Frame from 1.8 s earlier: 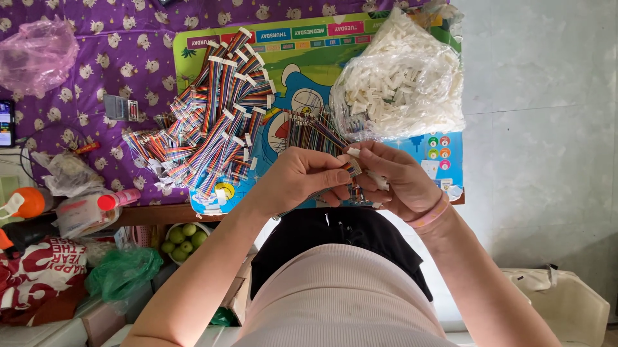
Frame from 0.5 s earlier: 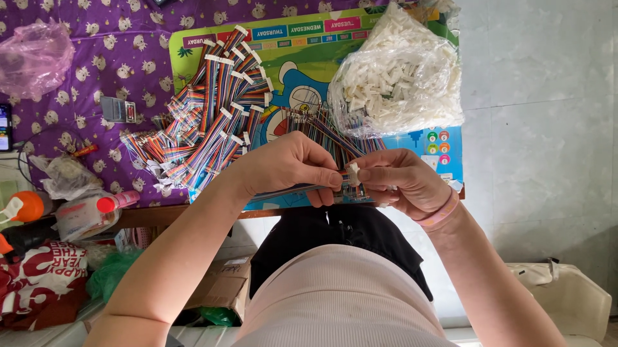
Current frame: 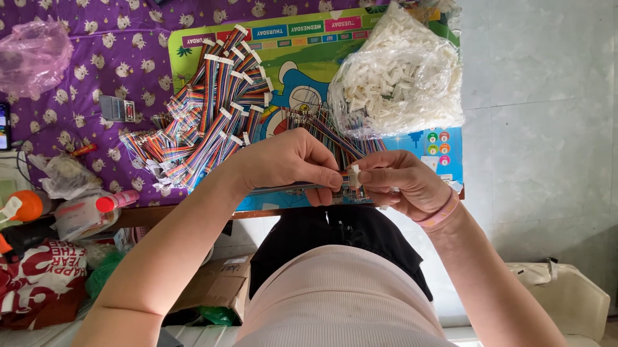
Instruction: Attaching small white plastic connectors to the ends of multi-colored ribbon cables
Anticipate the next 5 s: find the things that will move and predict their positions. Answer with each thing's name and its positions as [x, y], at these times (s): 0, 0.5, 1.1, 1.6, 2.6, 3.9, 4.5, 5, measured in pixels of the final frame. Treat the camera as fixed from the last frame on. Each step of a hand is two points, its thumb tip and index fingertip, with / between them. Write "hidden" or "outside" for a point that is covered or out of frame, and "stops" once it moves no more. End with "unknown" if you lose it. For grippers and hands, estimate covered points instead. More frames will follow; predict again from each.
multi-colored ribbon cable: [299, 186] [299, 186] [301, 186] [296, 185] [297, 186] [327, 173] [324, 165] [309, 168]
small white plastic connector: [354, 174] [354, 177] [355, 177] [352, 180] [349, 176] [348, 170] [344, 158] [333, 160]
left hand: [342, 185]/[344, 190] [342, 186]/[342, 190] [341, 181]/[343, 188] [336, 187]/[337, 192] [338, 186]/[339, 190] [337, 172]/[333, 191] [333, 168]/[326, 184] [319, 169]/[314, 183]
right hand: [365, 180]/[355, 167] [362, 183]/[353, 170] [360, 181]/[353, 171] [357, 185]/[352, 175] [354, 181]/[348, 172] [348, 178]/[347, 173] [345, 165]/[345, 161] [335, 165]/[334, 163]

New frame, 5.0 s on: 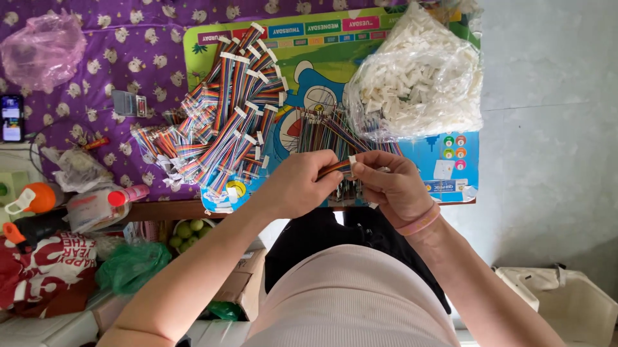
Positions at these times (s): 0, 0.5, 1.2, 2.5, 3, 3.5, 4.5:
multi-colored ribbon cable: [328, 170] [346, 177] [361, 196] hidden hidden hidden hidden
small white plastic connector: [352, 162] [367, 169] [383, 189] hidden hidden hidden hidden
multi-colored ribbon cable: hidden hidden hidden [354, 148] [334, 147] [338, 162] [351, 241]
left hand: [339, 172]/[333, 185] [356, 183]/[343, 192] [376, 195]/[377, 195] [352, 178]/[349, 176] [361, 191]/[371, 193] [366, 184]/[374, 170] [361, 193]/[373, 196]
right hand: [355, 168]/[353, 165] [368, 174]/[365, 174] [387, 193]/[378, 180] [367, 169]/[359, 182] [355, 199]/[351, 204] [372, 198]/[370, 209] [390, 203]/[374, 203]

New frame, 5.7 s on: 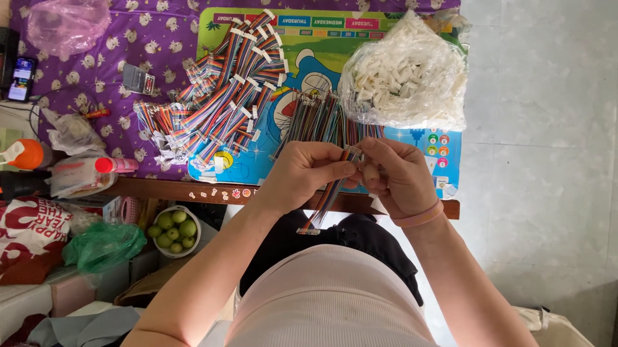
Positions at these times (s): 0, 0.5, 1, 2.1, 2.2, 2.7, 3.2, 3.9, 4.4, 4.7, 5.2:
multi-colored ribbon cable: [328, 193] [327, 190] [333, 185] [300, 185] [300, 185] [302, 183] [298, 184] [302, 183] [295, 183] [336, 170] [329, 167]
small white plastic connector: hidden hidden [373, 154] [359, 171] [358, 172] [357, 175] [355, 174] [353, 168] [348, 171] [350, 171] [352, 168]
left hand: [359, 169]/[359, 172] [356, 164]/[359, 166] [352, 168]/[360, 167] [349, 180]/[350, 181] [350, 181]/[350, 182] [346, 185]/[349, 182] [343, 186]/[347, 184] [343, 177]/[343, 182] [345, 178]/[341, 185] [339, 177]/[338, 194] [341, 175]/[337, 186]
right hand: [367, 140]/[357, 144] [367, 143]/[355, 144] [366, 161]/[360, 129] [365, 174]/[356, 165] [366, 177]/[356, 166] [365, 179]/[354, 169] [361, 179]/[350, 168] [357, 174]/[355, 166] [351, 177]/[350, 172] [350, 174]/[348, 171] [353, 177]/[353, 172]

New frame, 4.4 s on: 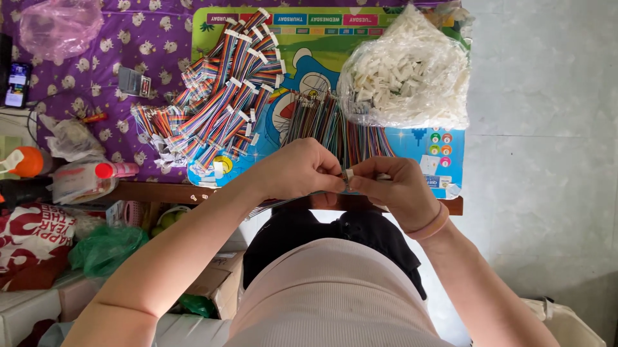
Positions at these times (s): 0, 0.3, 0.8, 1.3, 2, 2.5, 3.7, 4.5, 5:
multi-colored ribbon cable: [295, 198] [337, 184] [329, 179] [335, 182] [234, 135] stops
small white plastic connector: [350, 177] [352, 178] [354, 175] [351, 175] [254, 108] stops
multi-colored ribbon cable: hidden hidden hidden hidden hidden [330, 146] [308, 144] [325, 189] [333, 192]
left hand: [346, 188]/[343, 195] [340, 187]/[340, 203] [342, 185]/[338, 195] [348, 184]/[336, 194] [314, 162]/[306, 167] [329, 172]/[314, 186] [323, 147]/[330, 149] [353, 162]/[350, 172] [358, 168]/[358, 178]
right hand: [352, 184]/[351, 179] [351, 181]/[349, 178] [354, 184]/[355, 178] [350, 180]/[349, 178] [352, 158]/[354, 161] [338, 170]/[334, 175] [324, 198]/[342, 212] [364, 147]/[347, 145] [360, 149]/[346, 149]

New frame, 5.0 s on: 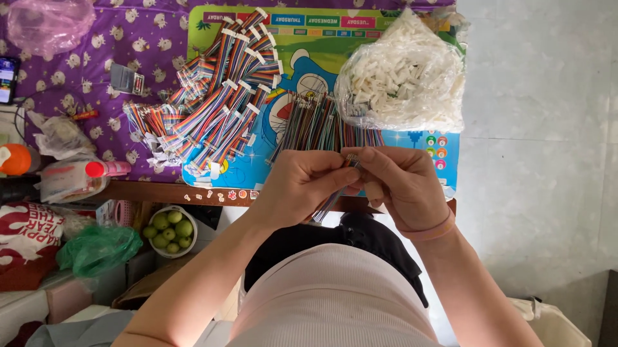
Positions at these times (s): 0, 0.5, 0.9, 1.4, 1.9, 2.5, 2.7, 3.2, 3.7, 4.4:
multi-colored ribbon cable: [332, 195] [321, 189] [313, 188] [315, 197] [317, 205] [291, 218] [289, 215] [290, 210] [292, 203] [289, 213]
small white plastic connector: hidden hidden hidden [370, 179] [359, 181] [347, 184] [349, 189] [353, 192] [352, 193] [350, 199]
left hand: [357, 171]/[357, 181] [342, 167]/[349, 167] [340, 162]/[344, 164] [344, 181]/[351, 186] [347, 189]/[352, 191] [339, 208]/[337, 214] [339, 208]/[337, 214] [340, 207]/[338, 212] [340, 201]/[342, 205] [338, 210]/[342, 216]
right hand: [360, 152]/[345, 151] [351, 145]/[340, 152] [366, 134]/[345, 122] [372, 162]/[356, 151] [352, 182]/[335, 157] [354, 190]/[344, 182] [357, 192]/[347, 187] [360, 194]/[351, 187] [360, 197]/[351, 189] [357, 203]/[349, 193]

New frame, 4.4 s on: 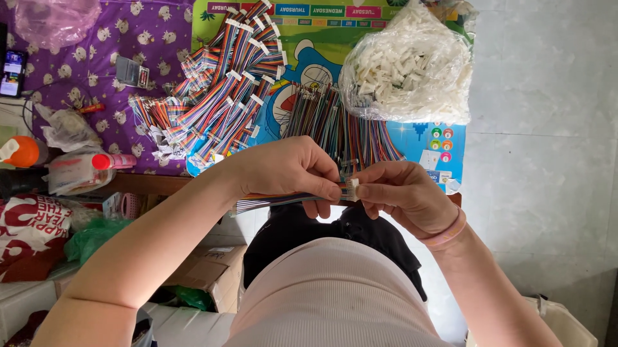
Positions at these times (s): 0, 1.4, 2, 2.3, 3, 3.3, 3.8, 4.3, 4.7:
multi-colored ribbon cable: [292, 199] [289, 195] [327, 181] [331, 174] [197, 126] [201, 130] stops
small white plastic connector: [353, 189] [341, 182] [345, 180] [354, 171] [272, 149] [237, 139] stops
multi-colored ribbon cable: hidden hidden hidden hidden hidden [324, 137] [314, 121] [321, 164] [320, 182]
left hand: [342, 198]/[345, 204] [334, 191]/[330, 202] [338, 184]/[327, 204] [339, 178]/[331, 189] [285, 132]/[279, 127] [306, 151]/[298, 159] [338, 163]/[342, 166] [337, 118]/[346, 135] [356, 155]/[358, 162]
right hand: [361, 192]/[353, 182] [343, 186]/[340, 179] [347, 184]/[344, 178] [354, 178]/[353, 171] [379, 139]/[370, 143] [350, 154]/[338, 157] [335, 172]/[331, 172] [359, 158]/[357, 185] [364, 126]/[344, 139]

